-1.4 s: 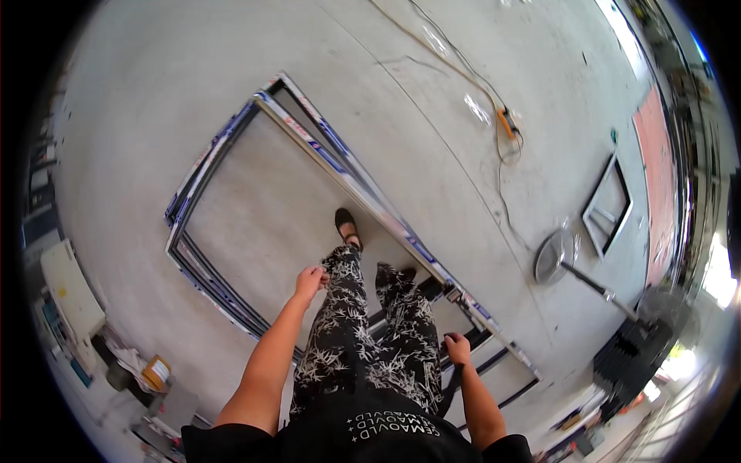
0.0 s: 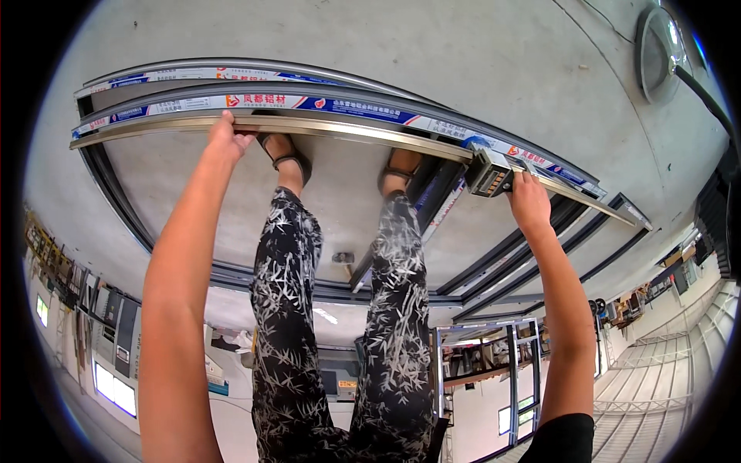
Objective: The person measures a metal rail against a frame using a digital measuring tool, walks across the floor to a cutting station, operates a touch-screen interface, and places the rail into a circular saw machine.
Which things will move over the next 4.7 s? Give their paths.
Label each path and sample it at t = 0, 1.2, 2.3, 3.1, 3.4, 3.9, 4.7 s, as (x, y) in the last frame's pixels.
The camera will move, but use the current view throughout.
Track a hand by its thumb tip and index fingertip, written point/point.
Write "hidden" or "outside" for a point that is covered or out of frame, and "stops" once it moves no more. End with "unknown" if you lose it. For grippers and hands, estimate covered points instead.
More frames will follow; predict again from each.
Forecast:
long metal measuring rod with digital display: (370, 135) (368, 134) (367, 134) (245, 207) (220, 290) (205, 338) (182, 328)
right hand: (509, 192)/(517, 183) (510, 195)/(521, 168) (499, 201)/(512, 165) (505, 274)/(516, 259) (494, 337)/(503, 322) (249, 431)/(229, 426) (89, 365)/(91, 364)

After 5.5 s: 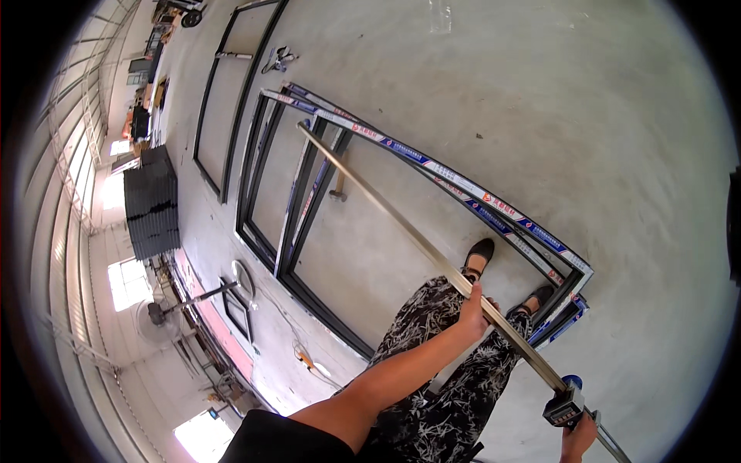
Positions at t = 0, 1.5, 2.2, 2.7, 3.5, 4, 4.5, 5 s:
long metal measuring rod with digital display: (500, 322) (527, 250) (526, 245) (522, 242) (542, 251) stops
left hand: (476, 283)/(485, 298) (504, 224)/(508, 230) (501, 215)/(508, 219) (505, 221)/(510, 226) stops
right hand: (570, 423)/(581, 410) (573, 299)/(578, 290) (581, 302)/(586, 293) (594, 302)/(596, 289) (598, 305)/(603, 286) (592, 301)/(599, 283) (586, 296)/(593, 291) (584, 302)/(591, 289)

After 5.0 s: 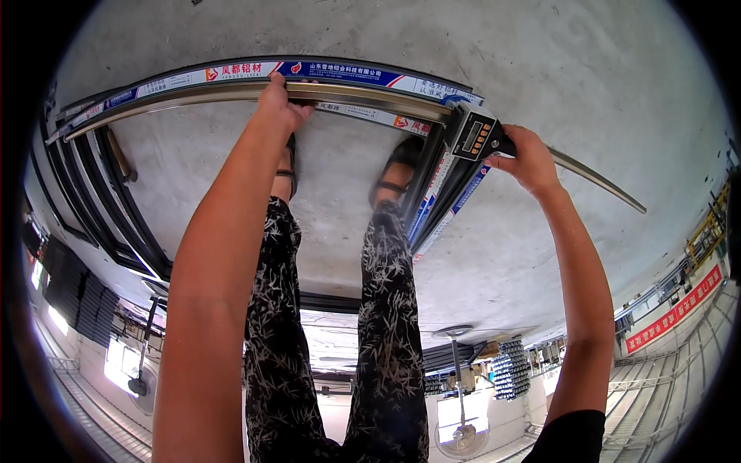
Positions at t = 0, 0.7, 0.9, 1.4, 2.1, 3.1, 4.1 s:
long metal measuring rod with digital display: (353, 95) (335, 142) (314, 136) (316, 86) (350, 111) (312, 159) (315, 196)
dark aluminium window frame with printed tape: (102, 218) (102, 218) (102, 218) (95, 201) (114, 209) stops
left hand: (275, 73)/(298, 76) (272, 155)/(273, 116) (256, 96)/(249, 66) (309, 77)/(304, 73) (367, 165)/(369, 164) (190, 150)/(236, 135) (195, 151)/(226, 152)
right hand: (492, 162)/(500, 134) (508, 221)/(515, 205) (497, 240)/(508, 230) (484, 233)/(496, 232) (490, 274)/(500, 274) (483, 307)/(489, 304) (506, 296)/(518, 285)

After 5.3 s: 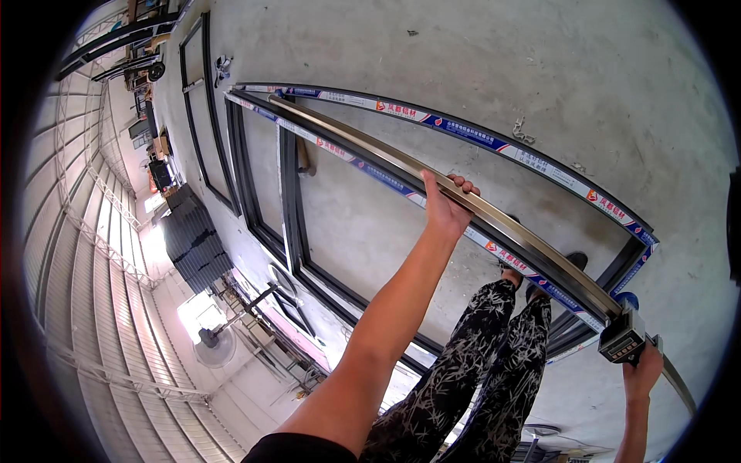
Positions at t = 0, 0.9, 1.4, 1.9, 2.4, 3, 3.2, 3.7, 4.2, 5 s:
long metal measuring rod with digital display: (523, 238) (573, 202) (570, 206) (556, 198) (563, 202) (579, 211) (583, 213) (581, 211) stops
left hand: (421, 172)/(451, 181) (494, 150)/(499, 153) (494, 156)/(498, 159) (489, 154)/(497, 162) (499, 156)/(508, 164) (493, 156)/(500, 161) (493, 155)/(498, 160) (493, 154)/(500, 160) stops
right hand: (628, 358)/(642, 342) (648, 284)/(654, 271) (648, 285)/(654, 273) (650, 286)/(656, 278) (658, 289)/(665, 269) (656, 295)/(667, 272) (660, 299)/(671, 275) (665, 295)/(674, 271) (660, 291)/(669, 269) (654, 291)/(666, 271)

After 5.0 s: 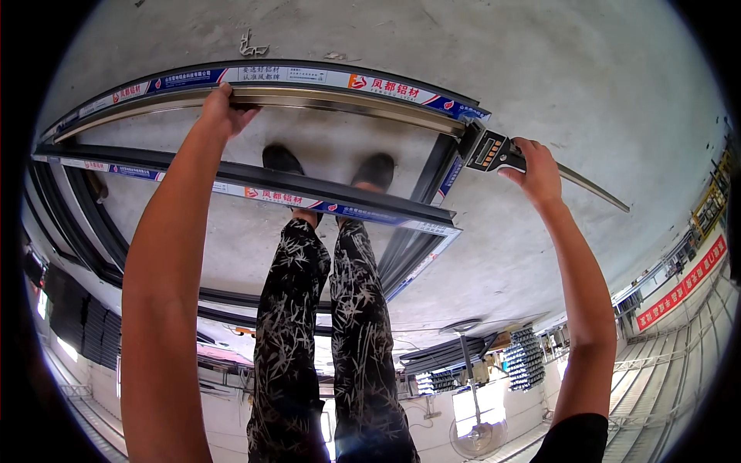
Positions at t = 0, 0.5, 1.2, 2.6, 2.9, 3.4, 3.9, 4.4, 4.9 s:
long metal measuring rod with digital display: (347, 102) (344, 101) (338, 106) (226, 432) (228, 425) (190, 416) (221, 415) (201, 422) (202, 420)
left hand: (228, 85)/(244, 85) (228, 85)/(245, 85) (227, 88)/(244, 86) (196, 424)/(203, 415) (199, 400)/(210, 388) (185, 406)/(193, 399) (231, 397)/(238, 387) (212, 402)/(219, 383) (218, 402)/(229, 388)
right hand: (507, 172)/(516, 143) (507, 171)/(513, 141) (500, 176)/(508, 158) outside/(411, 460) outside outside (182, 460)/(166, 445) unknown

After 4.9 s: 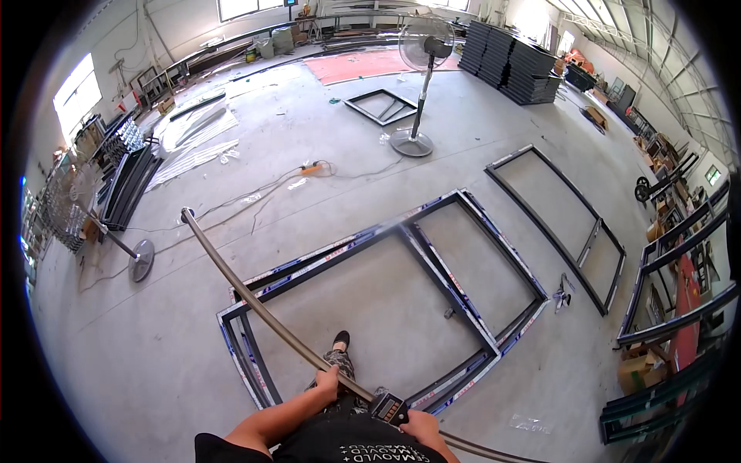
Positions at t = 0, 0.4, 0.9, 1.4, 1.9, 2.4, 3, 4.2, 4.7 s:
long metal measuring rod with digital display: (347, 383) (345, 332) (353, 283) (405, 230) (419, 223) (422, 222) (395, 213) (430, 201) (407, 219)
left hand: (336, 365)/(330, 367) (337, 313)/(337, 320) (342, 262)/(344, 271) (396, 219)/(392, 226) (412, 208)/(409, 215) (418, 207)/(416, 213) (390, 204)/(389, 208) (404, 220)/(412, 223) (366, 246)/(373, 248)
right hand: (400, 427)/(406, 420) (392, 376)/(398, 372) unknown

